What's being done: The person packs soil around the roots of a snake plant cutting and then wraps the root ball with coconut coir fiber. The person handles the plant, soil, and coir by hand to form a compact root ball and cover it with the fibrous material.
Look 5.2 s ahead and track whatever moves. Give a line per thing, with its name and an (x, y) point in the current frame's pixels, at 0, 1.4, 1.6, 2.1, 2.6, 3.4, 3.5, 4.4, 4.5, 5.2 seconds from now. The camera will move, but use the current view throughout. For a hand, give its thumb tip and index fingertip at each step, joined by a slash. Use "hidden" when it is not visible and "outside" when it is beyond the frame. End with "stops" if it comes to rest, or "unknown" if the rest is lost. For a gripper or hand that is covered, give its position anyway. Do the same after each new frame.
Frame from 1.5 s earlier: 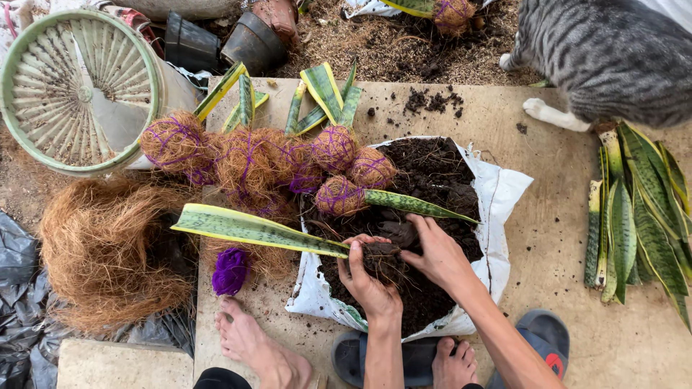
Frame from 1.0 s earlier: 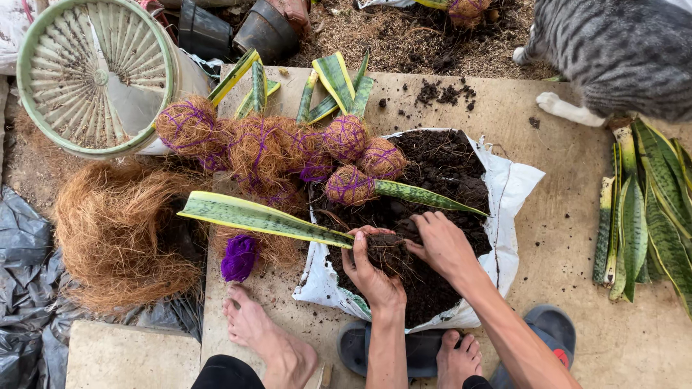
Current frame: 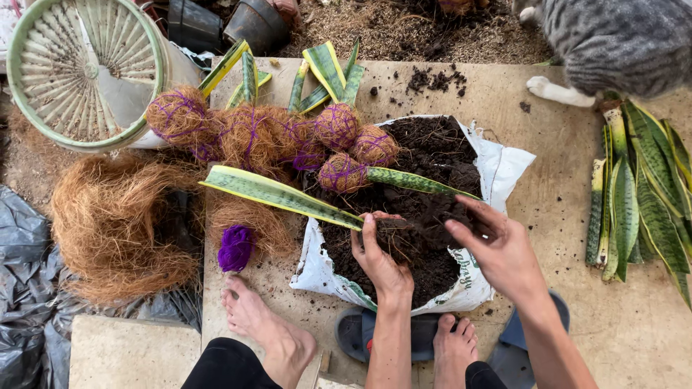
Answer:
snake plant cutting with soil root ball: (337, 216) (371, 225) (369, 227) (378, 215) (379, 226) (385, 247) (383, 239) (398, 282) (392, 275) (433, 216)
left hand: (368, 218)/(372, 216) (430, 239)/(412, 230) (424, 230)/(407, 224) (404, 236)/(415, 223) (417, 240)/(427, 239) (446, 263)/(445, 229) (432, 253)/(446, 241) (456, 253)/(462, 250) (448, 249)/(470, 243) (444, 243)/(460, 236)
right hand: (449, 227)/(454, 198) (433, 225)/(443, 198) (437, 201)/(430, 226) (465, 213)/(418, 220) (454, 229)/(446, 256) (498, 225)/(439, 217) (506, 235)/(441, 223) (511, 229)/(456, 223) (496, 229)/(448, 228) (485, 202)/(437, 239)

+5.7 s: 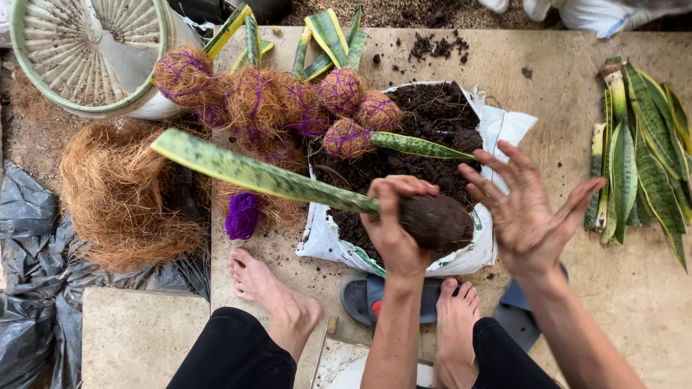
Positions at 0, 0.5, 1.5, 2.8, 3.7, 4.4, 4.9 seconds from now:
snake plant cutting with soil root ball: (362, 203) (371, 214) (382, 216) (390, 196) (399, 178) (395, 179) (415, 177)
left hand: (385, 188)/(410, 198) (401, 190)/(431, 198) (413, 194)/(429, 194) (423, 190)/(433, 200) (425, 191)/(431, 184) (403, 192)/(428, 177) (389, 186)/(445, 150)
right hand: (603, 182)/(501, 142) (518, 181)/(474, 143) (535, 161)/(441, 161) (484, 178)/(465, 129) (453, 198)/(454, 130) (557, 274)/(497, 163) (447, 268)/(426, 198)

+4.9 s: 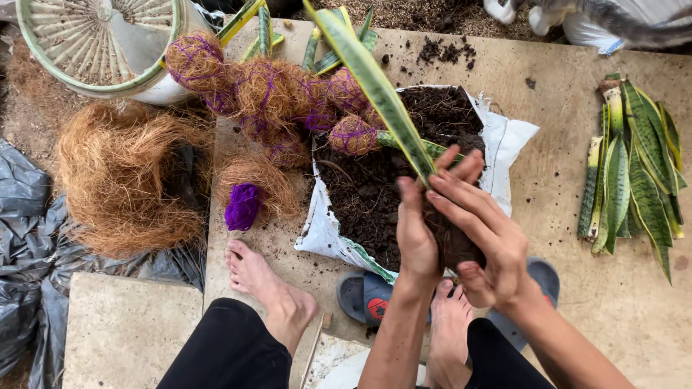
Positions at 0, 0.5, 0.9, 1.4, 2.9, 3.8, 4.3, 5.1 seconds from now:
snake plant cutting with soil root ball: (426, 171) (452, 182) (448, 175) (411, 173) (434, 173) (429, 176) (444, 179) (436, 185)
left hand: (398, 180)/(453, 148) (443, 205)/(486, 163) (429, 187)/(471, 149) (419, 186)/(442, 175) (430, 194)/(454, 167) (419, 190)/(449, 180) (431, 192)/(456, 182) (431, 202)/(438, 173)
right hand: (461, 257)/(437, 191) (480, 250)/(460, 213) (524, 230)/(474, 196) (450, 257)/(452, 173) (571, 232)/(519, 142) (458, 236)/(428, 204) (489, 232)/(461, 196) (487, 235)/(459, 206)

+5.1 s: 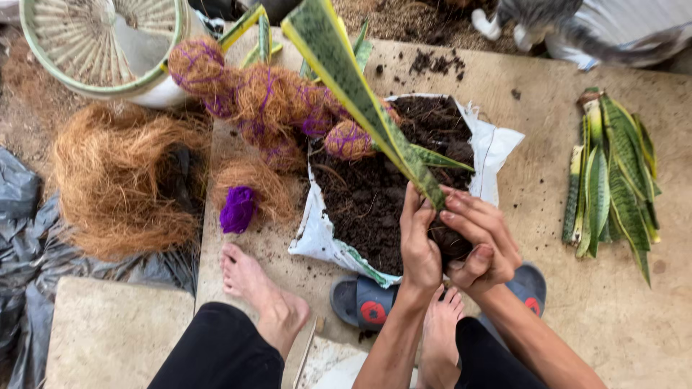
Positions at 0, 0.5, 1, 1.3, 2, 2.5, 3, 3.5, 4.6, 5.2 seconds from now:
snake plant cutting with soil root ball: (430, 190) (391, 184) (392, 181) (414, 176) (364, 212) (348, 208) (320, 182) stops
coir-wrapped plant ball with pointed green leaf: (359, 142) (359, 142) (359, 142) (359, 142) (359, 142) (359, 142) (359, 142) (363, 138) (356, 80) (344, 68)
left hand: (426, 206)/(432, 179) (391, 198)/(413, 192) (385, 194)/(409, 190) (396, 193)/(422, 186) (380, 211)/(363, 217) (369, 210)/(356, 211) (369, 182)/(350, 165) (364, 155)/(328, 149) (315, 136)/(296, 101) (330, 141)/(325, 123)
right hand: (481, 238)/(453, 210) (505, 250)/(465, 191) (469, 252)/(418, 201) (465, 230)/(419, 196) (393, 238)/(389, 215) (400, 219)/(395, 204) (395, 178)/(396, 152) (397, 171)/(405, 161) (358, 144)/(365, 126) (353, 148)/(355, 124)

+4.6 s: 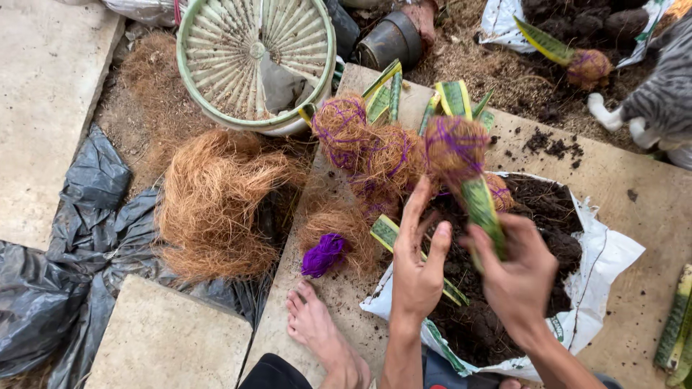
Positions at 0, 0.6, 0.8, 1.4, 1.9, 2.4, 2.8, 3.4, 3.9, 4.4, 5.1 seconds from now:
coir-wrapped plant ball with pointed green leaf: (463, 162) (440, 136) stops
purple yarn skein: (322, 255) (322, 255) (322, 255) (322, 255) (302, 243) (288, 243) stops
handful of loose coconut coir: (344, 233) (344, 233) (344, 233) (344, 233) (325, 237) (329, 240) (400, 305) (501, 342) (516, 361) (553, 374) (529, 363)
left hand: (445, 229)/(422, 185) (449, 230)/(441, 208) (443, 257)/(430, 228) (317, 283)/(290, 263) (274, 269)/(263, 266) (279, 258)/(277, 251) (360, 329)/(344, 287) outside/(488, 343) outside/(490, 362) outside outside/(531, 380)
right hand: (471, 235)/(478, 217) (461, 235)/(464, 211) (459, 262)/(462, 227) (323, 282)/(315, 251) (320, 267)/(303, 220) (317, 276)/(320, 248) (410, 344)/(409, 297) outside/(541, 346) outside outside/(630, 373) outside/(572, 347)

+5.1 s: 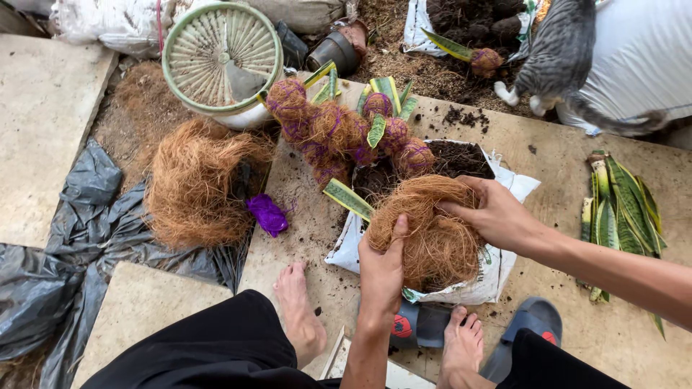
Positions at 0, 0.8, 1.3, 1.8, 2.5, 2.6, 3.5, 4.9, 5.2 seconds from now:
handful of loose coconut coir: (427, 230) (476, 208) (464, 237) (487, 213) (498, 186) (481, 200) (469, 205) (440, 219) (430, 187)
small tuft of coconut coir: hidden hidden hidden hidden (410, 218) (402, 209) (328, 215) (302, 189) (302, 189)
left hand: (402, 219)/(405, 209) (444, 224)/(443, 206) (466, 236)/(447, 209) (454, 224)/(456, 211) (395, 215)/(395, 199) (398, 220)/(406, 207) (326, 213)/(335, 206) (435, 233)/(426, 199) (416, 215)/(411, 191)
right hand: (441, 204)/(435, 193) (494, 183)/(480, 162) (458, 217)/(453, 203) (487, 174)/(479, 168) (526, 145)/(508, 142) (506, 166)/(487, 156) (493, 185)/(519, 170) (486, 274)/(459, 241) (477, 205)/(494, 187)

